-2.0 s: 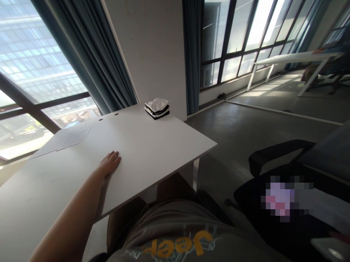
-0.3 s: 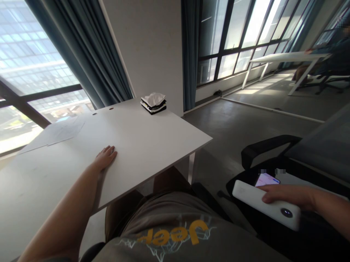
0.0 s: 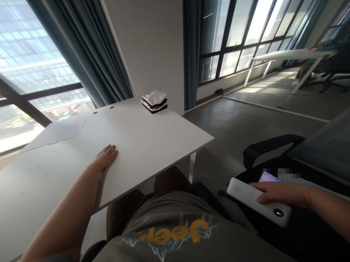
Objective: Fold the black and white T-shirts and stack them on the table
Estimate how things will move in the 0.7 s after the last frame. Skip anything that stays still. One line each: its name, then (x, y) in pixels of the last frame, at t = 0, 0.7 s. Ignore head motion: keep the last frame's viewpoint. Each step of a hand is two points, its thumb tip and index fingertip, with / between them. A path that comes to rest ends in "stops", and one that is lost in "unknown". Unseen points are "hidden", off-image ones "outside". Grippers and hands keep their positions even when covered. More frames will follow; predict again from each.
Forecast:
right hand: (258, 199)/(245, 197) (256, 195)/(242, 188)

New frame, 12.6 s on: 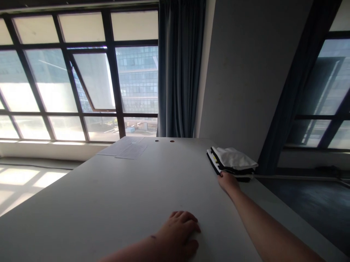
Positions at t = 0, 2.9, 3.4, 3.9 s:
white T-shirt: (234, 158) hidden (130, 191) (123, 190)
stack of folded black and white T-shirts: (230, 168) (189, 191) stops
right hand: (219, 176)/(219, 178) (178, 228)/(170, 226) stops

